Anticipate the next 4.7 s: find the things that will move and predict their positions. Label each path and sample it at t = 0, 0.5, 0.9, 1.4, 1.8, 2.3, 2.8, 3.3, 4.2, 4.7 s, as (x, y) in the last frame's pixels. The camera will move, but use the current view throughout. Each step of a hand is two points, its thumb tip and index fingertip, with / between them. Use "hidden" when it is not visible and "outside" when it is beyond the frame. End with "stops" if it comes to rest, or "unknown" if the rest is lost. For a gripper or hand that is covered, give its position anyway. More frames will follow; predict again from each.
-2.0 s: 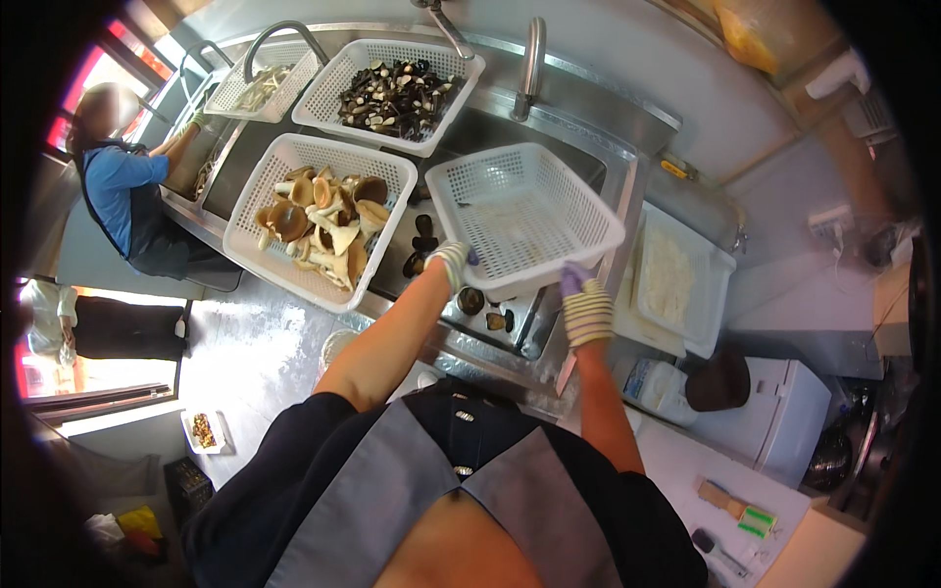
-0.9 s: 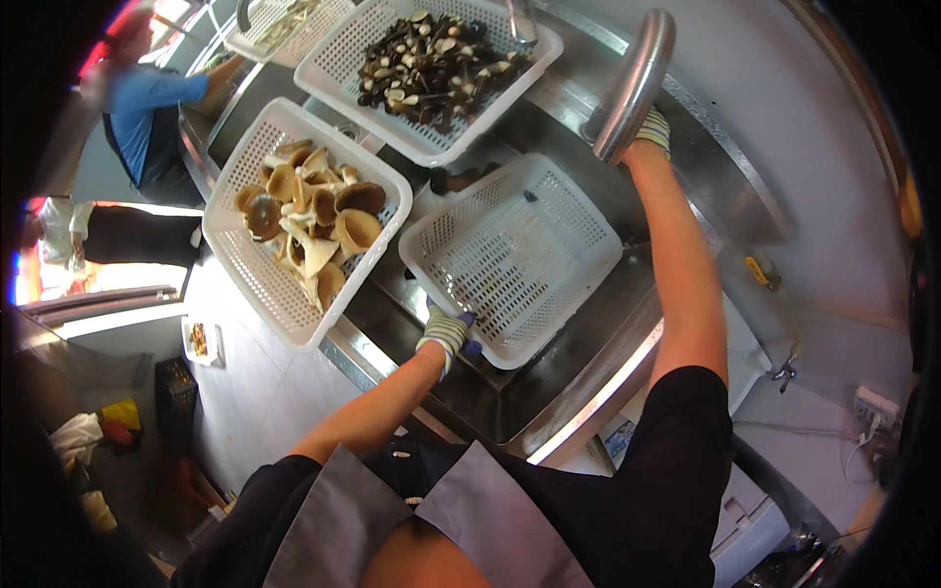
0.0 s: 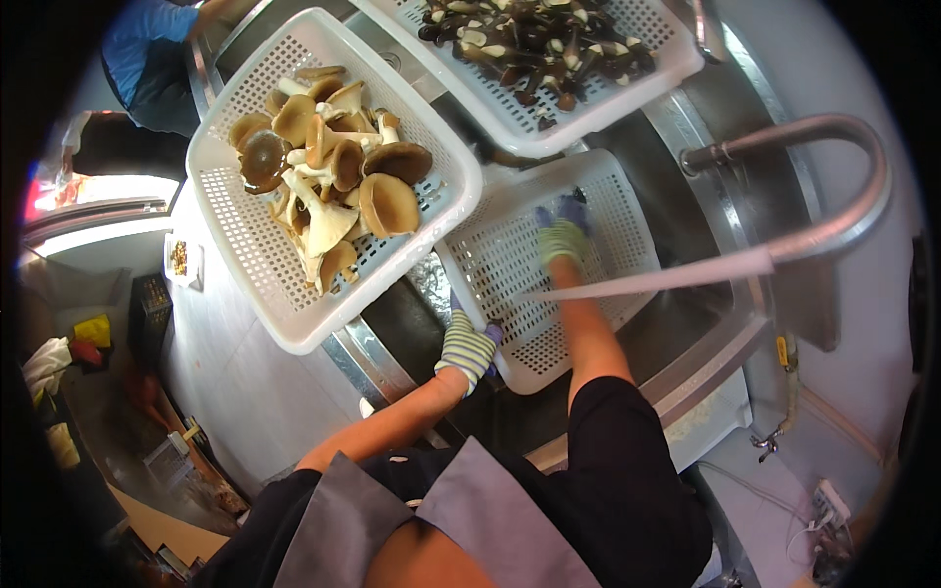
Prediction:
white perforated plastic basket: (547, 270) (553, 276) (552, 278) (554, 275) (552, 276) (558, 276) (547, 276) (545, 273) (540, 290) (541, 288)
left hand: (493, 326)/(458, 290) (497, 336)/(467, 295) (495, 326)/(463, 286) (496, 330)/(466, 283) (494, 324)/(462, 279) (496, 318)/(470, 271) (484, 320)/(452, 275) (481, 316)/(448, 274) (486, 333)/(449, 288) (481, 338)/(450, 286)
right hand: (545, 212)/(567, 199) (527, 240)/(545, 237) (518, 239)/(531, 230) (515, 246)/(535, 232) (525, 248)/(543, 236) (505, 309)/(525, 294) (501, 287)/(508, 273) (543, 321)/(538, 309) (584, 346)/(588, 337) (571, 218)/(585, 189)

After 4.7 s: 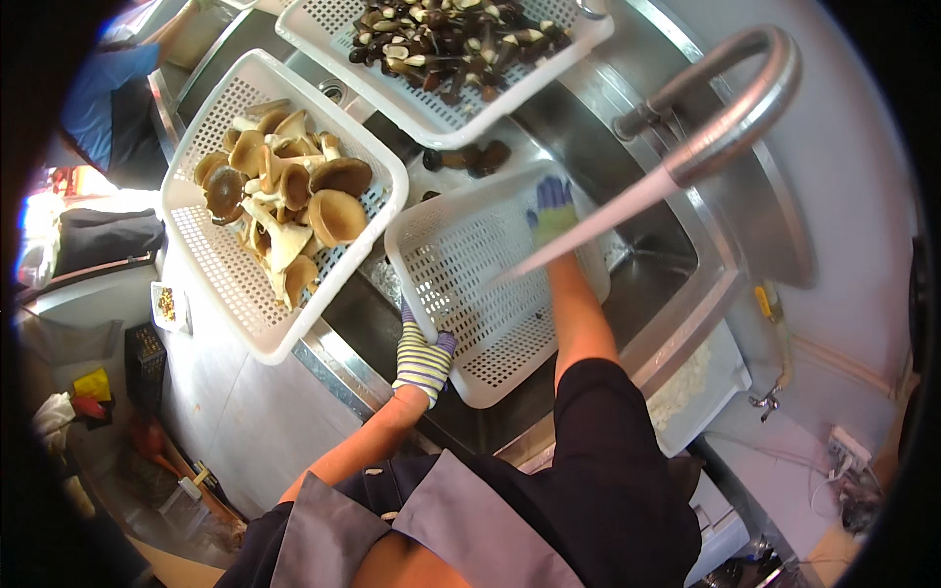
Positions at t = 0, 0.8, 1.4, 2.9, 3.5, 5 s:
white perforated plastic basket: (497, 279) (523, 295) (541, 345) (620, 347) (532, 347) (625, 356)
left hand: (446, 336)/(410, 290) (508, 364)/(517, 326) (580, 273)/(578, 249) (552, 278)/(551, 288) (534, 278)/(510, 243) (555, 235)/(574, 249)
right hand: (526, 211)/(535, 181) (539, 276)/(551, 261) (597, 381)/(589, 365) (697, 467)/(691, 411) (621, 318)/(600, 296) (719, 509)/(715, 447)

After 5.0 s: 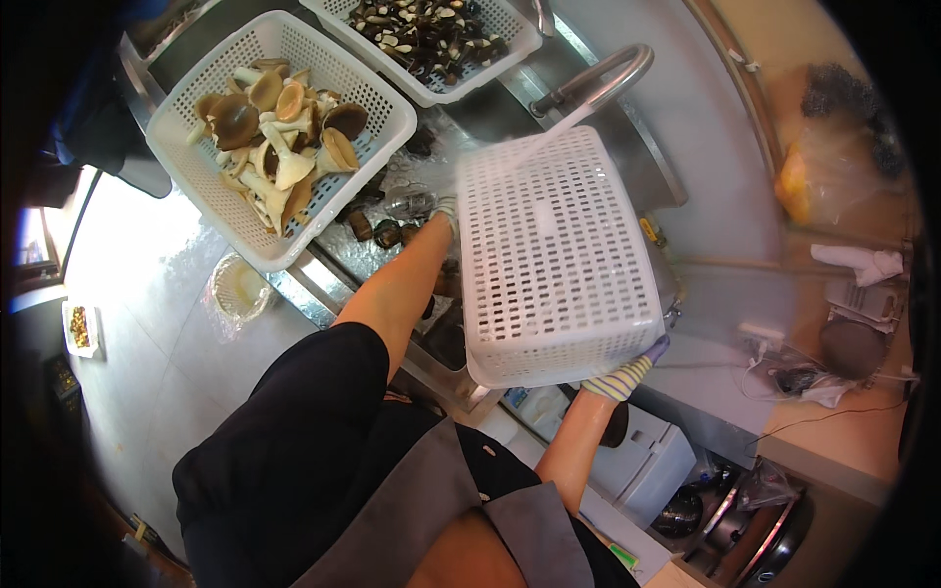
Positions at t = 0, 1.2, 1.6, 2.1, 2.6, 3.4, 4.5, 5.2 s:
white perforated plastic basket: (556, 257) (623, 356) (639, 367) (680, 458) (552, 367) (628, 243) (608, 219) (608, 219)
dark-capped mushroom with thick yellow stem: hidden hidden hidden hidden hidden hidden (411, 265) (415, 235)
left hand: (483, 187)/(496, 199) (439, 302)/(421, 285) (377, 278)/(362, 265) (488, 290)/(498, 266) (469, 328)/(465, 323) (539, 197)/(519, 208) (394, 257)/(391, 264) (416, 230)/(422, 236)
right hand: (668, 333)/(644, 299) (651, 419)/(647, 401) (648, 438)/(644, 419) (599, 454)/(609, 439) (509, 421)/(547, 410) (651, 298)/(649, 296) (415, 239)/(425, 236) (420, 227)/(427, 230)

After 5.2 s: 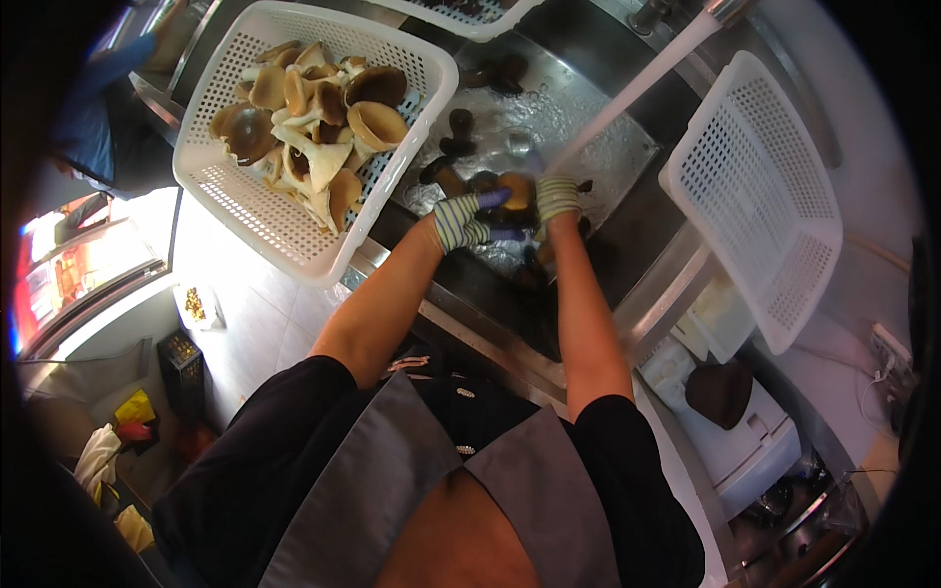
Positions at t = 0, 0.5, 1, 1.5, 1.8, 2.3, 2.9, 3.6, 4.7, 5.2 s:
dark-capped mushroom with thick yellow stem: (515, 193) (510, 201) (507, 198) (505, 206) (511, 199) (503, 202) (507, 210) (513, 206) (531, 183) (529, 182)
left hand: (509, 193)/(521, 195) (514, 224)/(509, 210) (509, 194)/(504, 189) (484, 170)/(508, 184) (502, 181)/(510, 190) (483, 171)/(507, 190) (504, 194)/(497, 194) (508, 194)/(502, 190) (538, 199)/(531, 175) (520, 174)/(514, 168)
right hand: (522, 180)/(533, 180) (516, 197)/(521, 196) (518, 182)/(516, 186) (508, 190)/(510, 194) (513, 200)/(528, 184) (505, 188)/(514, 178) (616, 96)/(610, 99) (684, 9)/(687, 13) (537, 167)/(550, 165) (542, 160)/(539, 165)

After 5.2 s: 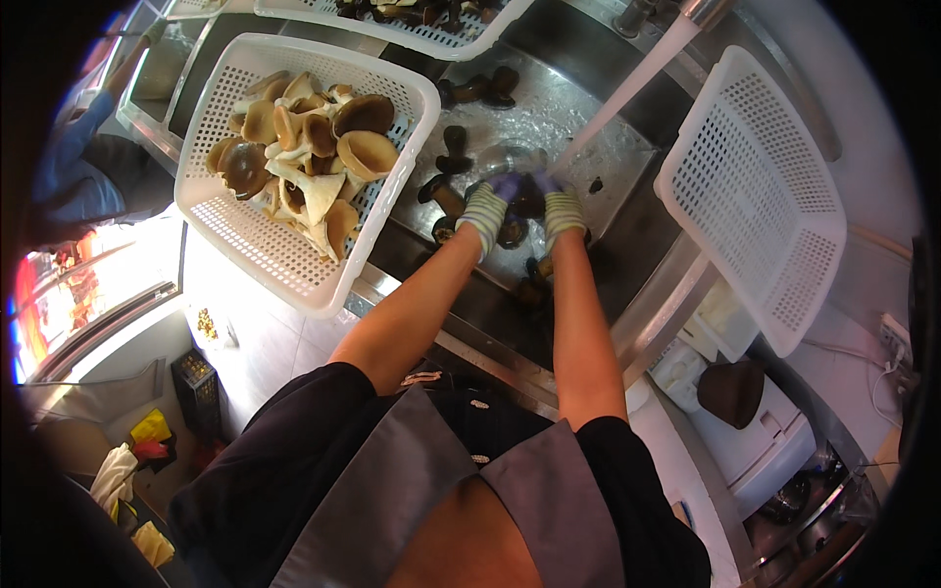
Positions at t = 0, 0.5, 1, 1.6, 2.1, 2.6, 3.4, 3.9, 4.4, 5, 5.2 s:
dark-capped mushroom with thick yellow stem: (526, 196) (527, 194) (530, 176) (526, 184) (539, 170) (532, 169) (539, 184) (551, 213) (551, 182) (535, 186) (545, 185)
left hand: (517, 187)/(512, 181) (525, 192)/(529, 177) (513, 135)/(515, 147) (524, 208)/(522, 179) (546, 182)/(534, 148) (535, 193)/(526, 163) (520, 161)/(528, 162) (545, 184)/(546, 174) (546, 199)/(548, 175) (549, 211)/(520, 180) (551, 217)/(537, 191)
right hand: (537, 173)/(536, 177) (529, 186)/(540, 170) (529, 180)/(538, 170) (537, 180)/(541, 177) (557, 152)/(553, 159) (546, 168)/(548, 168) (541, 158)/(542, 154) (564, 185)/(557, 168) (553, 174)/(542, 160) (543, 177)/(545, 163) (554, 176)/(556, 163)

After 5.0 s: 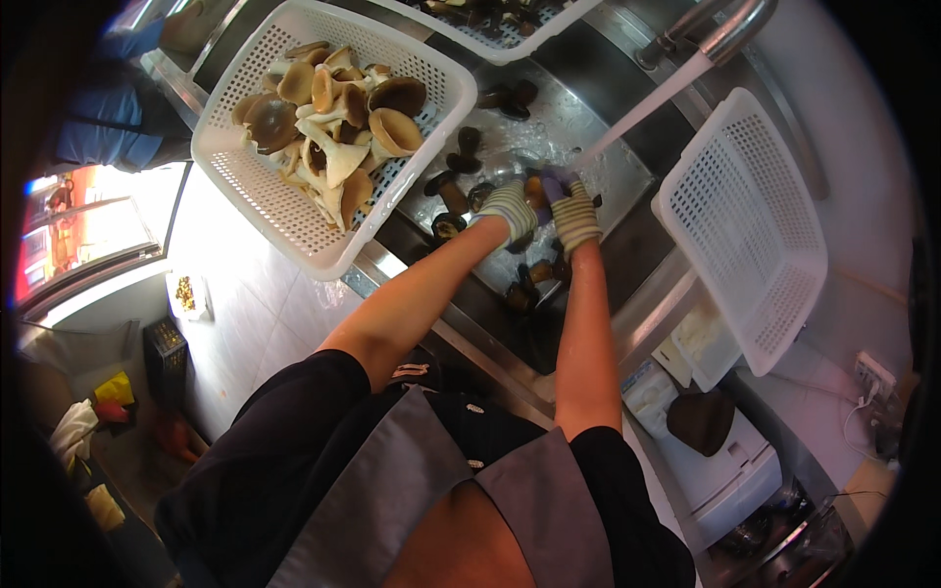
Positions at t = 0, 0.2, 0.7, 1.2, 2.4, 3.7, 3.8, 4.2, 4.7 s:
dark-capped mushroom with thick yellow stem: (541, 193) (551, 193) (531, 185) (527, 176) (557, 185) (758, 214) stops
dark-capped mushroom with brown stem: hidden hidden hidden hidden (501, 219) (537, 190) (538, 190) (533, 188) (544, 178)
left hand: (549, 219)/(526, 187) (552, 223)/(541, 199) (537, 213)/(538, 182) (538, 192)/(539, 171) (508, 211)/(510, 208) (536, 165)/(541, 186) (541, 164)/(542, 185) (540, 167)/(547, 175) (532, 160)/(537, 168)
right hand: (550, 185)/(553, 173) (560, 186)/(563, 175) (557, 174)/(552, 169) (550, 163)/(546, 157) (549, 202)/(566, 181) (558, 173)/(555, 165) (561, 169)/(554, 165) (533, 159)/(539, 159) (545, 171)/(544, 169)

